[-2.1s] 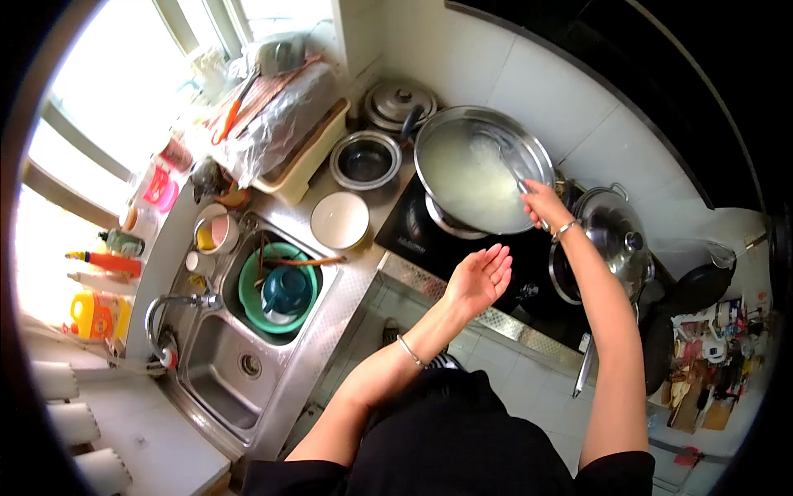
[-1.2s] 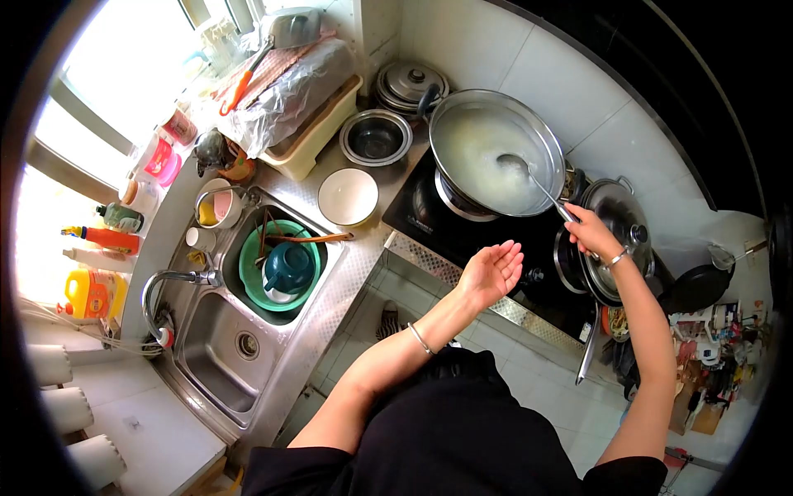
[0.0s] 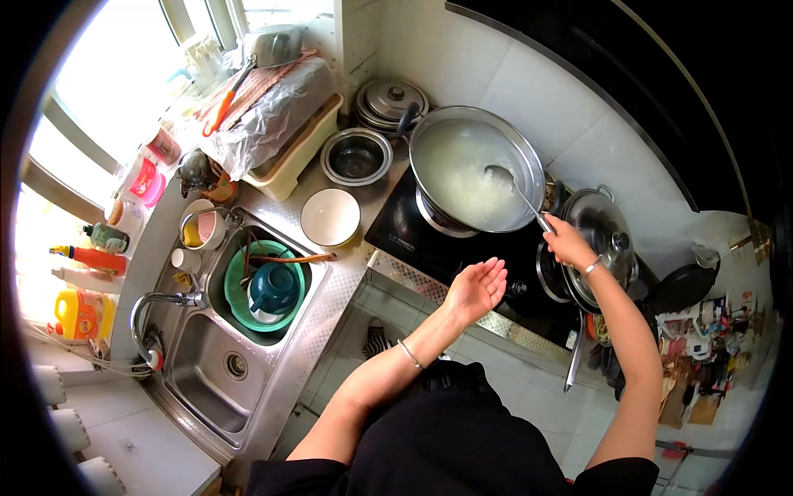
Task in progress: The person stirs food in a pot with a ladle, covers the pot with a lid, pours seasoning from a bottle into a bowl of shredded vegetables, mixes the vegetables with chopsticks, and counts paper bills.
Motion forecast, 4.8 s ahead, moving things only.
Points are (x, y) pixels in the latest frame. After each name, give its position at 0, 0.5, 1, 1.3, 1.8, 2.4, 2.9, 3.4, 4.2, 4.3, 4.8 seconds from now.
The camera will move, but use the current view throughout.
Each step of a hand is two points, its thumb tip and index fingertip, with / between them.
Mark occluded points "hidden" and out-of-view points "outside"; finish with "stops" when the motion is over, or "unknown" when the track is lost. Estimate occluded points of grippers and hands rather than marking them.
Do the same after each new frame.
long steel ladle: (524, 201) (485, 191) (528, 201) (509, 198) (498, 206) (540, 186) (499, 176) (502, 215) (492, 206) (489, 209) (530, 198)
left hand: (483, 264)/(496, 259) (478, 263)/(491, 259) (489, 267)/(502, 263) (475, 265)/(487, 261) (473, 270)/(485, 266) (478, 272)/(489, 268) (462, 270)/(474, 265) (474, 271)/(486, 267) (464, 271)/(475, 267) unknown
right hand: (546, 236)/(544, 217) (509, 227)/(505, 209) (553, 237)/(549, 221) (524, 220)/(519, 218) (537, 222)/(537, 231) (559, 220)/(554, 209) (514, 204)/(510, 201) (534, 250)/(528, 227) (518, 218)/(521, 225) (520, 221)/(522, 229) (564, 224)/(555, 222)

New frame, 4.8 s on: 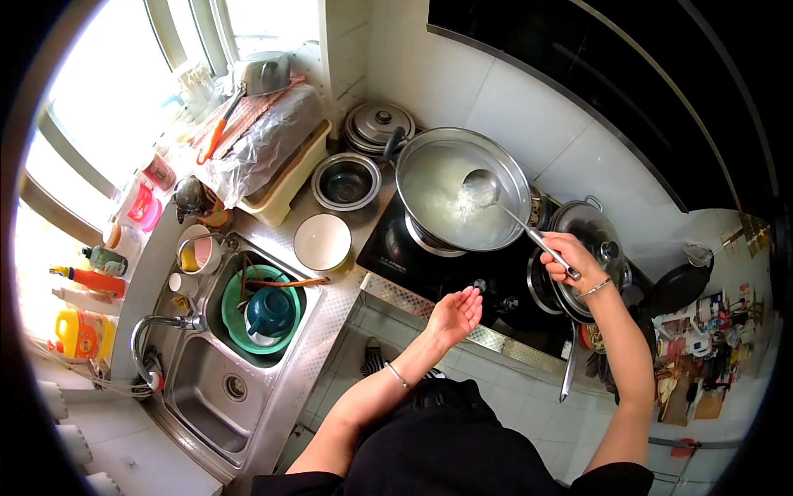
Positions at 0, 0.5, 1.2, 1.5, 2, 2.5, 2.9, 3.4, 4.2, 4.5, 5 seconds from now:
long steel ladle: (513, 217) (509, 207) (474, 231) (517, 230) (486, 221) (505, 225) (522, 217) (457, 206) (366, 257) (367, 258) (372, 262)
left hand: (461, 293)/(472, 288) (459, 292)/(470, 287) (463, 277)/(474, 273) (476, 282)/(487, 277) (456, 276)/(465, 271) (467, 282)/(477, 276) (484, 280)/(494, 275) (474, 272)/(480, 259) (400, 274)/(397, 269) (403, 274)/(401, 270) (398, 279)/(402, 274)
right hand: (547, 240)/(539, 239) (530, 235)/(528, 230) (502, 261)/(498, 256) (547, 261)/(546, 262) (507, 234)/(509, 240) (532, 257)/(521, 251) (553, 279)/(559, 253) (497, 289)/(505, 273) (410, 284)/(410, 274) (415, 283)/(414, 273) (421, 284)/(420, 268)

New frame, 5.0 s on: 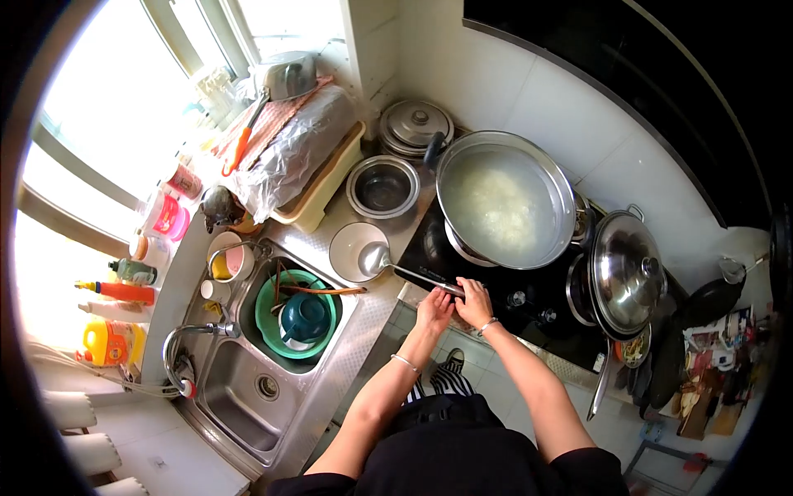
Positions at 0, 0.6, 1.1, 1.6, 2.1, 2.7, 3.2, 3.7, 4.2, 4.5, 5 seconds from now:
long steel ladle: (410, 273) (427, 280) stops
domed steel lid with black knob: (627, 270) (627, 270) (627, 270) (630, 273) (655, 259) (563, 179) (523, 172) (518, 177) stops
left hand: (437, 290)/(441, 285) (579, 301)/(590, 300) (653, 258)/(650, 259) (659, 251)/(653, 255) (691, 219)/(685, 230) (599, 107)/(589, 123) (543, 111)/(541, 126) (536, 119)/(533, 133) (532, 125)/(528, 134) (536, 127)/(529, 131) (539, 143)/(535, 147)
right hand: (460, 297)/(460, 281) (605, 313)/(611, 297) (677, 288)/(667, 278) (675, 274)/(662, 267) (704, 251)/(695, 248) (620, 153)/(613, 148) (564, 150)/(561, 142) (551, 157)/(550, 148) (545, 157)/(546, 149) (547, 159)/(546, 149) (555, 169)/(555, 158)

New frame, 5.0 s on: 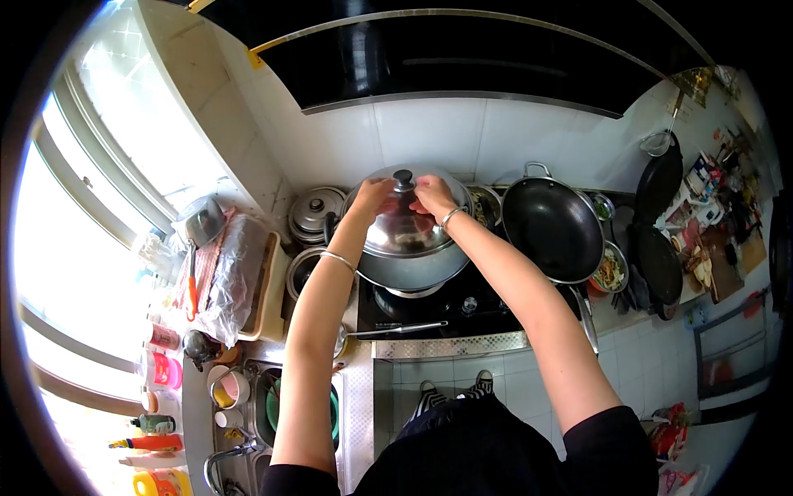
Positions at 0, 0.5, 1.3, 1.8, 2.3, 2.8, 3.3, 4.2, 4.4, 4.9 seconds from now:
left hand: (393, 179)/(396, 182) (400, 171)/(387, 169) (415, 184)/(401, 176) (424, 191)/(401, 179) (414, 193)/(399, 173) (560, 182)/(556, 175) (658, 278)/(657, 272) (606, 288)/(604, 287) (604, 289)/(604, 287) (618, 289)/(613, 286)
right hand: (419, 189)/(418, 179) (411, 200)/(411, 203) (421, 199)/(422, 188) (419, 204)/(420, 197) (426, 204)/(425, 190) (558, 204)/(551, 199) (658, 286)/(653, 287) (619, 287)/(617, 286) (622, 284)/(619, 284) (630, 284)/(627, 284)

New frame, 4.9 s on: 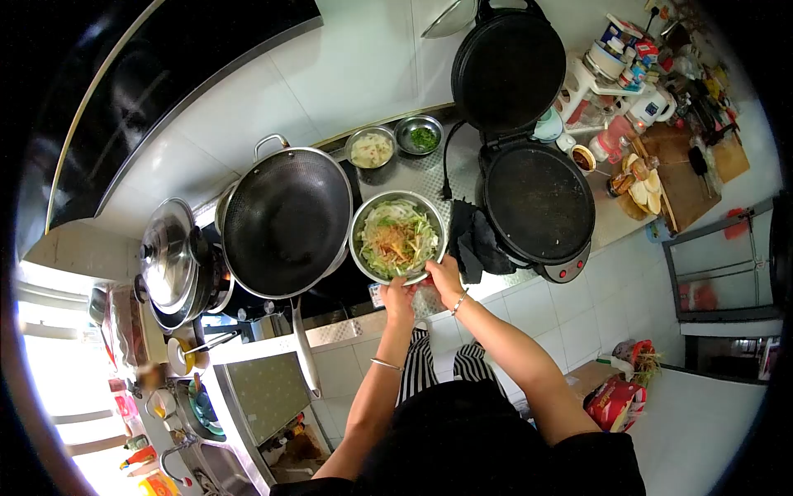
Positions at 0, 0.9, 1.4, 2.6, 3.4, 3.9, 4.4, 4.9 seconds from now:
steel bowl of shredded vegetables: (398, 238) (632, 257) (673, 225) (678, 174) stops
bottle of dark seasoning: (621, 184) (621, 184) (621, 184) (621, 184) (620, 177) (642, 174) (689, 188) (702, 190)
left hand: (400, 276)/(396, 270) (629, 292)/(628, 290) (671, 245)/(670, 246) (686, 192)/(680, 193) (641, 182)/(632, 168) (666, 182)/(659, 166) (709, 189)/(703, 183) (718, 167)/(714, 161)
right hand: (428, 263)/(423, 264) (645, 291)/(640, 286) (682, 252)/(679, 250) (695, 191)/(690, 193) (639, 179)/(640, 161) (663, 181)/(660, 166) (712, 194)/(705, 180) (714, 190)/(708, 180)

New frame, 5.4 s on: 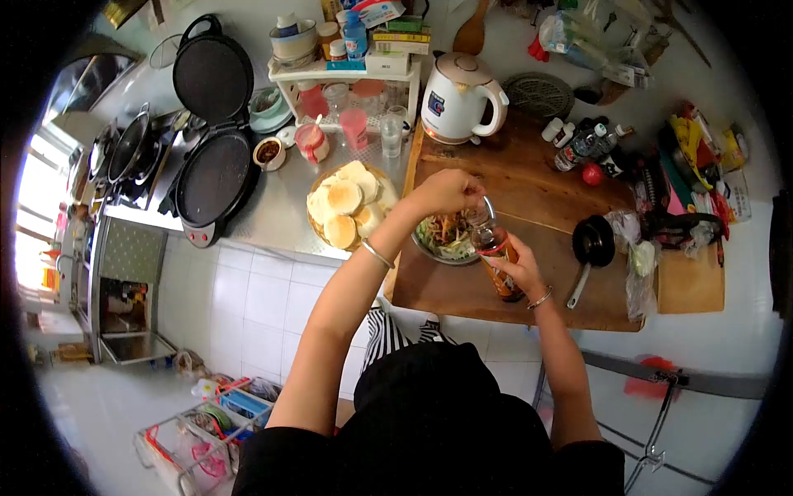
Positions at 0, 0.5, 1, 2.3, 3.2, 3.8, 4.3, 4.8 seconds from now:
bottle of dark seasoning: (498, 258) (507, 243) (496, 232) (496, 224) (397, 199) (258, 163) (270, 158) (268, 159)
left hand: (481, 203)/(480, 193) (480, 217)/(479, 207) (463, 218)/(462, 211) (463, 206)/(459, 197) (342, 156)/(334, 131) (259, 191)/(257, 179) (278, 184)/(275, 174) (275, 193)/(282, 188)
right hand: (493, 261)/(495, 231) (508, 261)/(515, 228) (505, 248)/(508, 215) (501, 241)/(507, 209) (396, 219)/(401, 168) (255, 178)/(269, 157) (270, 171)/(285, 149) (283, 175)/(294, 161)

